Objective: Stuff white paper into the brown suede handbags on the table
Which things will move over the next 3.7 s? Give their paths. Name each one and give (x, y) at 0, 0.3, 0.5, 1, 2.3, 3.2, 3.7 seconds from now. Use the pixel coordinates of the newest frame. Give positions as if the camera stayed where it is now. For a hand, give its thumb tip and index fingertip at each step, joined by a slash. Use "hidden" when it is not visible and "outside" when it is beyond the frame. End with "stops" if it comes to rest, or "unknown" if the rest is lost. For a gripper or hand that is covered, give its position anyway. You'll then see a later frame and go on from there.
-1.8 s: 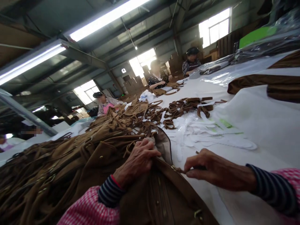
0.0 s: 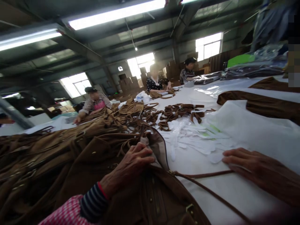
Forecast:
brown suede handbag: (138, 186) (137, 185) (136, 188) (124, 194) (134, 171) (137, 193) (134, 195)
left hand: (150, 164)/(155, 163) (151, 166)/(156, 168) (153, 171)/(156, 173) (133, 190)/(137, 193) (169, 187)/(163, 173) (155, 183)/(150, 178) (157, 173)/(146, 176)
right hand: (238, 170)/(224, 165) (176, 156)/(168, 160) (165, 165)/(163, 168) (172, 162)/(167, 168) (150, 153)/(147, 155) (158, 167)/(160, 168) (157, 164)/(160, 165)

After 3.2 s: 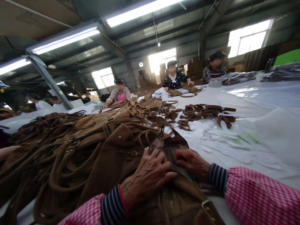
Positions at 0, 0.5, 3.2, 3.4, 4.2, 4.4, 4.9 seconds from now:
brown suede handbag: (150, 181) (152, 181) hidden (150, 146) (142, 158) (144, 161) (148, 161)
left hand: (177, 176)/(170, 171) (180, 168)/(167, 167) unknown

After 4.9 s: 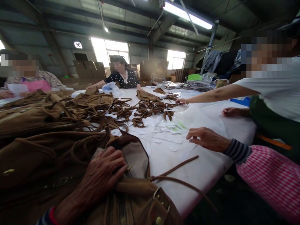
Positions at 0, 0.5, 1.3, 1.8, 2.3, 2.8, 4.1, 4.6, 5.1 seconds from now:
brown suede handbag: (89, 187) (79, 207) (81, 188) (81, 186) (84, 183) (83, 183) (85, 198) (87, 194) (88, 203)
left hand: (128, 167)/(123, 172) (126, 167)/(124, 173) (130, 171)/(123, 177) (130, 170)/(123, 176) (129, 171)/(122, 176) (128, 170)/(122, 176) (123, 171)/(125, 171) (128, 172)/(122, 174) (126, 185)/(119, 179)
right hand: (190, 140)/(187, 141) (190, 150)/(190, 153) (178, 130)/(177, 132) (179, 133)/(176, 132) (180, 135)/(175, 134) (179, 131)/(175, 130) (124, 160)/(122, 158) (124, 163)/(125, 165) unknown

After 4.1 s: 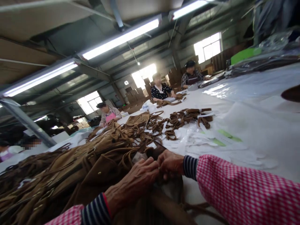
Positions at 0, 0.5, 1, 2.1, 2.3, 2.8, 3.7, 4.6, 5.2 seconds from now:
brown suede handbag: (134, 197) (136, 194) (134, 201) (143, 214) (143, 207) (140, 193) (133, 181) (141, 191) (140, 194)
coiled brown strap with metal clasp: hidden hidden hidden hidden hidden hidden (163, 129) (204, 142) (205, 142)
left hand: (158, 181)/(159, 181) (161, 184)/(157, 184) (158, 196)/(154, 189) (159, 172)/(153, 176) (154, 165)/(156, 164) (158, 166)/(160, 165) stops
right hand: (159, 171)/(157, 168) (160, 173)/(161, 175) unknown

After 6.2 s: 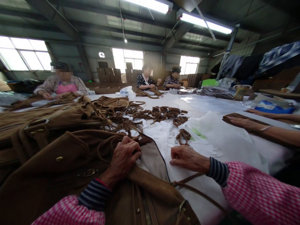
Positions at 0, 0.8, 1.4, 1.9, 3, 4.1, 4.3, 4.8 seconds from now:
brown suede handbag: (110, 184) (109, 179) (108, 176) (109, 179) (112, 191) (111, 198) stops
coiled brown strap with metal clasp: (183, 137) (183, 137) (183, 137) (183, 137) (177, 130) (154, 154) stops
right hand: (173, 160)/(176, 161) (201, 141)/(199, 142) (193, 139)/(193, 143) (189, 143)/(181, 139) (180, 132)/(181, 135) (152, 153)/(153, 157) stops

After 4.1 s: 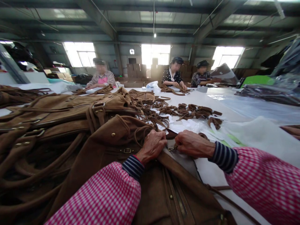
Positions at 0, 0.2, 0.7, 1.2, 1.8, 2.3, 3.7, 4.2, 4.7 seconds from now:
brown suede handbag: (143, 175) (143, 175) (144, 175) (144, 174) (143, 175) (144, 173) (143, 168) (142, 170) (143, 166)
coiled brown strap with metal clasp: (184, 149) (184, 149) (184, 148) (184, 149) (182, 149) (182, 150) (180, 146) (178, 147) (175, 146)
left hand: (165, 141)/(164, 144) (166, 141)/(165, 144) (165, 141)/(165, 144) (166, 141)/(165, 144) (165, 145)/(169, 146) (171, 139)/(169, 137) (173, 137)/(170, 143) (172, 138)/(172, 144) (172, 139)/(169, 145)
right hand: (182, 148)/(182, 151) (183, 147)/(183, 151) (183, 147)/(184, 151) (183, 148)/(184, 151) (179, 149)/(179, 151) (174, 147)/(170, 144) (179, 129)/(179, 129) (175, 135)/(175, 140) (172, 136)/(173, 142)

